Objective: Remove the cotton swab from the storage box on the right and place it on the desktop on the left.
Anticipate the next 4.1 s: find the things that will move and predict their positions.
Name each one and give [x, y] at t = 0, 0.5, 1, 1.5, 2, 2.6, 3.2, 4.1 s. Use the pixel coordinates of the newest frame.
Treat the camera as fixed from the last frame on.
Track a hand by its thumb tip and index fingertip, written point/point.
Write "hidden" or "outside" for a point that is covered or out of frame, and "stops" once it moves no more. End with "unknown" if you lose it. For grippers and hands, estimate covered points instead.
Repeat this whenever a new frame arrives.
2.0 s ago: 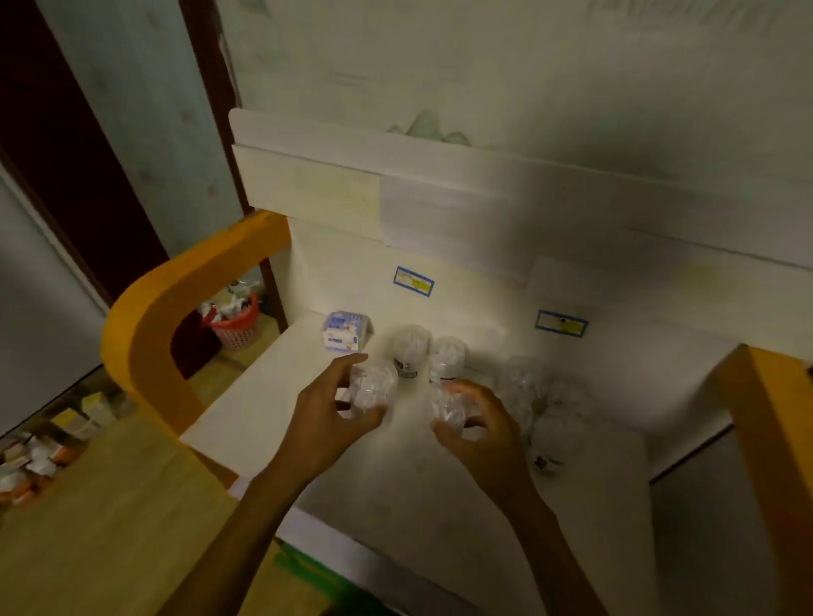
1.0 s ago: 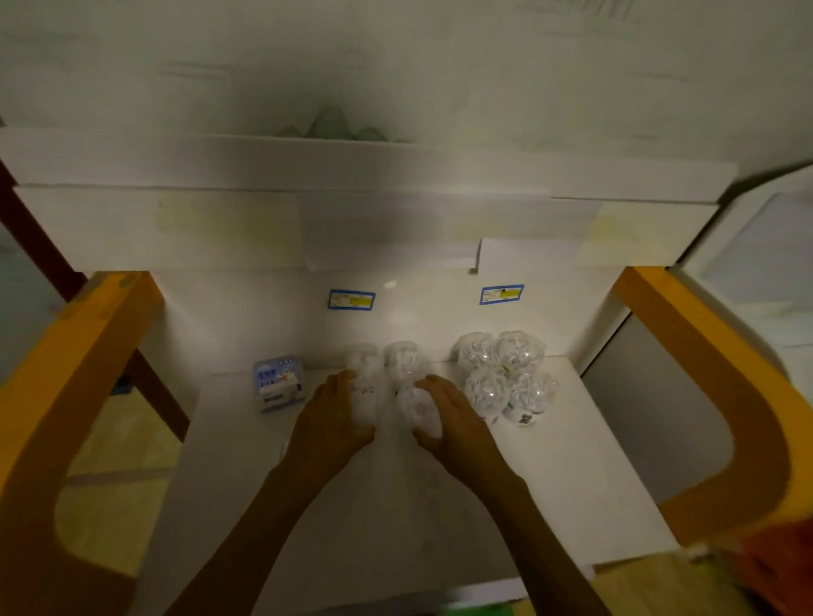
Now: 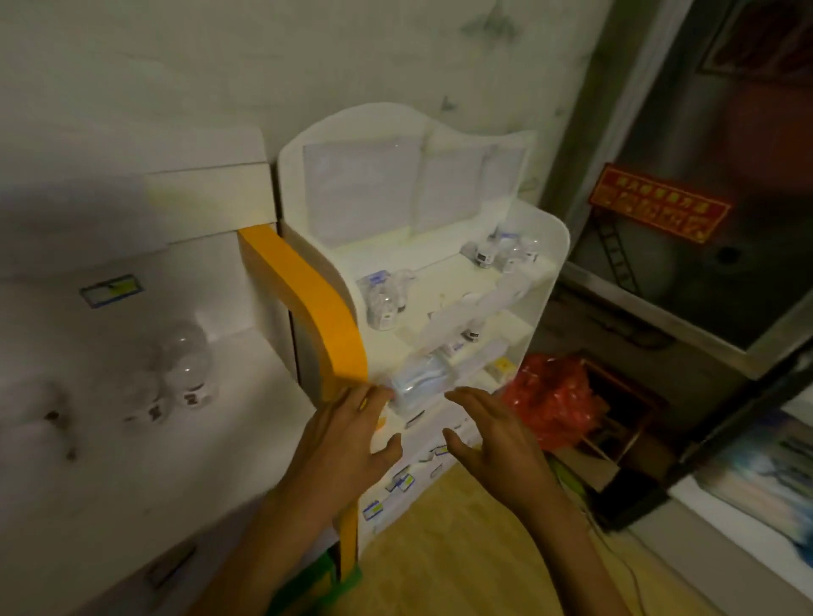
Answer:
clear cylindrical cotton swab jar: [484, 253] [484, 253] [484, 253] [484, 253] [485, 251] [477, 245] [471, 237] [379, 463]
round-topped clear cotton swab jar: [528, 251] [528, 251] [528, 251] [528, 251] [523, 247] [531, 235] [509, 219] [405, 383]
left hand: [400, 438]/[397, 398] [511, 378]/[500, 357] [518, 283]/[511, 265] [506, 251]/[494, 235] [500, 250]/[484, 227] [499, 244]/[479, 228] [487, 233]/[466, 215] [403, 449]/[349, 452]
right hand: [444, 432]/[446, 393] [557, 391]/[557, 366] [555, 291]/[554, 275] [539, 252]/[538, 238] [523, 253]/[523, 235] [531, 236]/[531, 219] [513, 217]/[506, 199] [412, 392]/[371, 350]

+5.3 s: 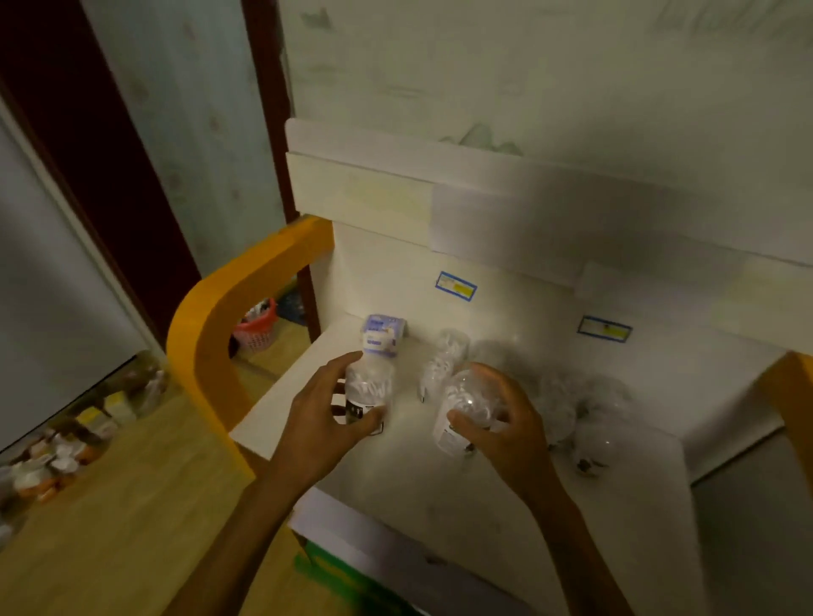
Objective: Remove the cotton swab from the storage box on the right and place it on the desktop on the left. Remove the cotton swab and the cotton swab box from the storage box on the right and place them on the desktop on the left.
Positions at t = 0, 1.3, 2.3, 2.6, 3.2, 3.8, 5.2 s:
clear cylindrical cotton swab jar: [368, 391] hidden [435, 408] stops
round-topped clear cotton swab jar: [467, 409] [585, 484] stops
left hand: [384, 408]/[363, 354] [483, 452]/[494, 406] [523, 517]/[540, 469] outside/[657, 586] outside outside outside
right hand: [452, 413]/[475, 365] [550, 491]/[599, 465] [612, 570]/[641, 541] outside outside outside outside

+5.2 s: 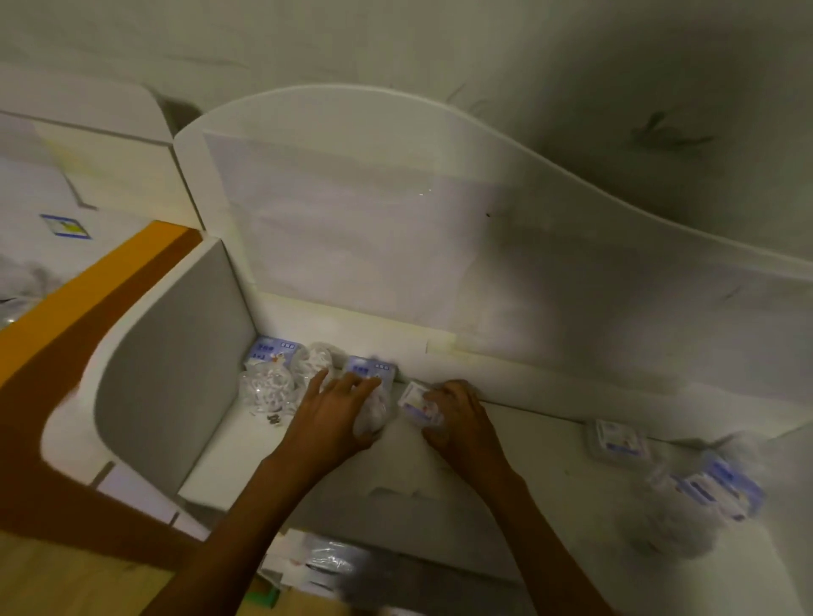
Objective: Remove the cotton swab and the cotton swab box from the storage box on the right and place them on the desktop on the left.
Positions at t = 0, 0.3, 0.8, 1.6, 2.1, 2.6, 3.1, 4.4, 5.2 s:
clear cylindrical cotton swab jar: [371, 409] [385, 403] [335, 415] outside outside outside outside outside outside
flat clear cotton swab box: [420, 404] [446, 410] [431, 390] outside outside outside outside outside outside
left hand: [376, 442]/[374, 383] [405, 430]/[395, 364] [362, 441]/[324, 366] outside outside outside outside outside outside
right hand: [427, 433]/[427, 399] [450, 430]/[452, 401] [441, 412]/[440, 378] outside outside outside outside outside outside

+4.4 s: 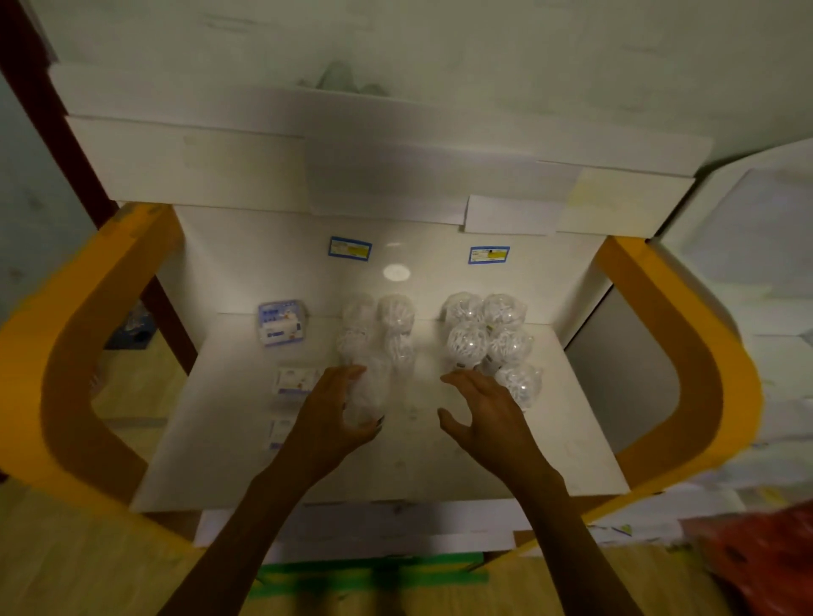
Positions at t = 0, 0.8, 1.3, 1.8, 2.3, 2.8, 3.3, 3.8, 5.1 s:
clear cylindrical cotton swab jar: [366, 394] [365, 404] stops
round-topped clear cotton swab jar: [682, 359] [682, 359] [682, 359] [682, 359] [682, 359] [682, 359] [690, 367] [701, 370] outside
blue and white cotton swab box: [692, 334] [692, 334] [692, 334] [692, 334] [692, 334] [692, 334] [690, 338] [720, 343] outside
left hand: [387, 422]/[365, 366] [431, 433]/[423, 380] [683, 535]/[680, 484] outside outside/[798, 376] [734, 379]/[714, 335] [739, 383]/[726, 342] [761, 382]/[722, 339] outside
right hand: [439, 412]/[445, 378] [508, 436]/[514, 401] [749, 566]/[769, 528] outside outside [750, 358]/[740, 331] [710, 352]/[698, 330] [732, 357]/[724, 336] outside

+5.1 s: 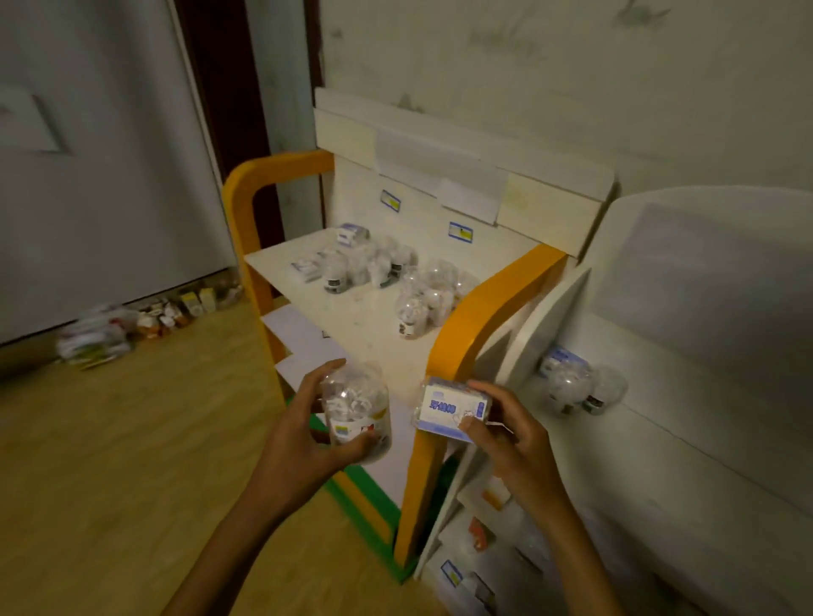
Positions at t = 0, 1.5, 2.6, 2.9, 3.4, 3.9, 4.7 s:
round-topped clear cotton swab jar: [356, 408] [286, 213] [311, 211] [314, 218] [352, 240] [390, 292] hidden
blue and white cotton swab box: [453, 410] [326, 220] [335, 235] stops
left hand: [378, 434]/[347, 361] [280, 210]/[279, 182] [299, 206]/[308, 183] [299, 214]/[310, 186] [330, 235]/[349, 206] [378, 294]/[390, 264] [361, 291]/[388, 276]
right hand: [469, 423]/[470, 388] [326, 225]/[337, 213] [327, 227]/[341, 216] [335, 240]/[353, 232] [369, 268]/[388, 257] [406, 294]/[423, 282] [385, 308]/[408, 299]

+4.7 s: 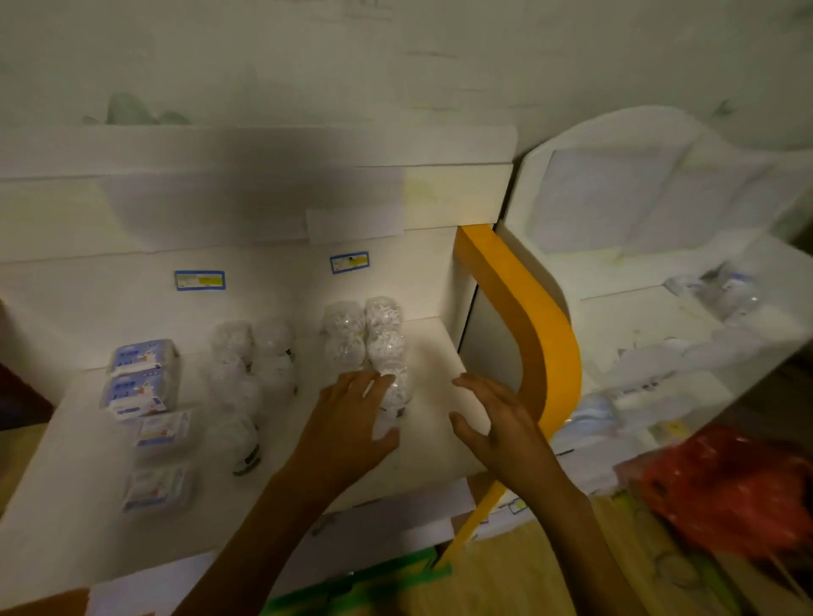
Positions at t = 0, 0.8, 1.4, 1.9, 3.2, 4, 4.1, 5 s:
round-topped clear cotton swab jar: [734, 296] [734, 296] [734, 296] [734, 296] [734, 298] [745, 323] [751, 344] outside
blue and white cotton swab box: hidden [747, 281] [747, 281] [747, 281] [756, 273] [764, 290] [765, 304] [549, 513]
left hand: [399, 428]/[391, 379] [727, 476]/[718, 428] [794, 390]/[782, 360] [784, 301]/[769, 272] [777, 302]/[743, 275] [805, 323]/[761, 292] outside/[764, 313] outside
right hand: [452, 415]/[455, 382] [772, 480]/[776, 445] outside outside [760, 283]/[757, 269] [765, 297]/[763, 276] [766, 310]/[763, 289] [555, 511]/[538, 488]

